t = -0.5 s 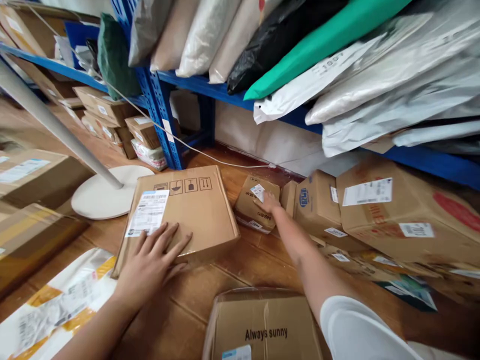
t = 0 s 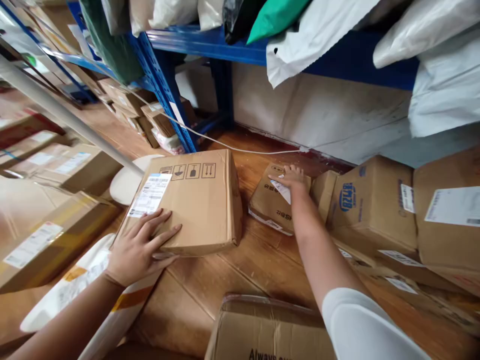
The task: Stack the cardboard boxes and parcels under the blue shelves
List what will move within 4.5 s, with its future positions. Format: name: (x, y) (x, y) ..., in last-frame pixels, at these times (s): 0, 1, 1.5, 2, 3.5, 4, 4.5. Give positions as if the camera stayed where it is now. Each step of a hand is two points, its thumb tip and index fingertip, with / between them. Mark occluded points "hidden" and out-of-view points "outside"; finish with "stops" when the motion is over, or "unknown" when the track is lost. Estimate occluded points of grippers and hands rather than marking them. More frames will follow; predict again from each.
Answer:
large cardboard box labeled 1001: (187, 203) (191, 198) (222, 184) (247, 173) (276, 181) stops
HS cardboard box labeled 7004: (277, 199) (262, 301) (263, 304) (263, 304) (267, 298) (280, 334) (357, 167)
left hand: (176, 250)/(179, 226) (151, 197)/(146, 200) (177, 168)/(168, 170) (219, 165)/(208, 157) (234, 274)/(242, 301) (211, 300)/(212, 266) (307, 167)/(273, 148)
right hand: (269, 177)/(284, 170) (260, 239)/(272, 239) (226, 243)/(257, 215) (265, 200)/(294, 178) unknown

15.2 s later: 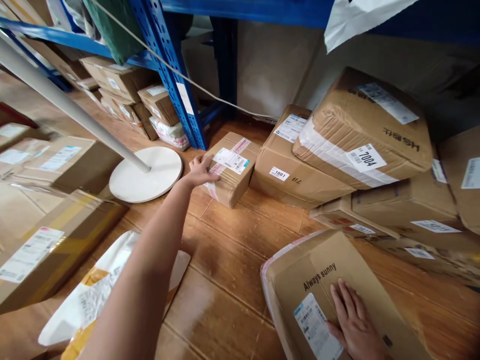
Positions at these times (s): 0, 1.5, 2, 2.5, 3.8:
HS cardboard box labeled 7004: (364, 130) (364, 130) (364, 130) (364, 130) (367, 118)
"Always sunny" cardboard box: (337, 300) (321, 303) stops
small cardboard box with pink-printed tape: (229, 168) (233, 157) stops
white foam box with yellow tape: (105, 295) hidden hidden outside outside

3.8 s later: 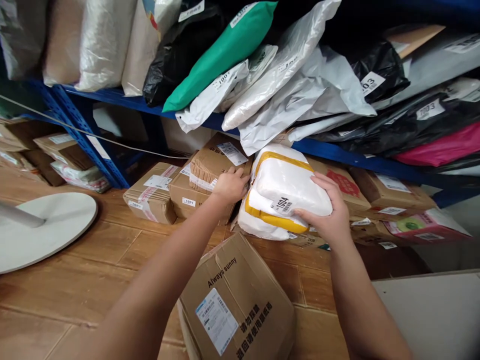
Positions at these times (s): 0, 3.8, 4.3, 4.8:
white foam box with yellow tape: (283, 192) (235, 321) stops
small plain cardboard box with clear tape: hidden hidden outside (301, 210)

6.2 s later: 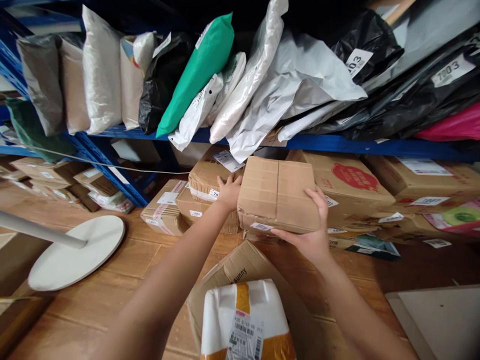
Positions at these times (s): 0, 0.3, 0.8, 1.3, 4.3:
HS cardboard box labeled 7004: (214, 175) (215, 177) (214, 179) (213, 177) (176, 183)
white foam box with yellow tape: (246, 322) (246, 322) (246, 322) (246, 322) (109, 251)
small plain cardboard box with clear tape: (278, 196) (273, 195) (270, 194) (267, 186) hidden
left hand: (246, 192)/(251, 179) (240, 208)/(252, 181) (237, 206)/(248, 179) (236, 204)/(242, 174) (39, 297)/(73, 276)
right hand: (272, 228)/(306, 193) (271, 211)/(305, 185) (265, 208)/(272, 181) (265, 198)/(275, 169) (95, 289)/(131, 263)

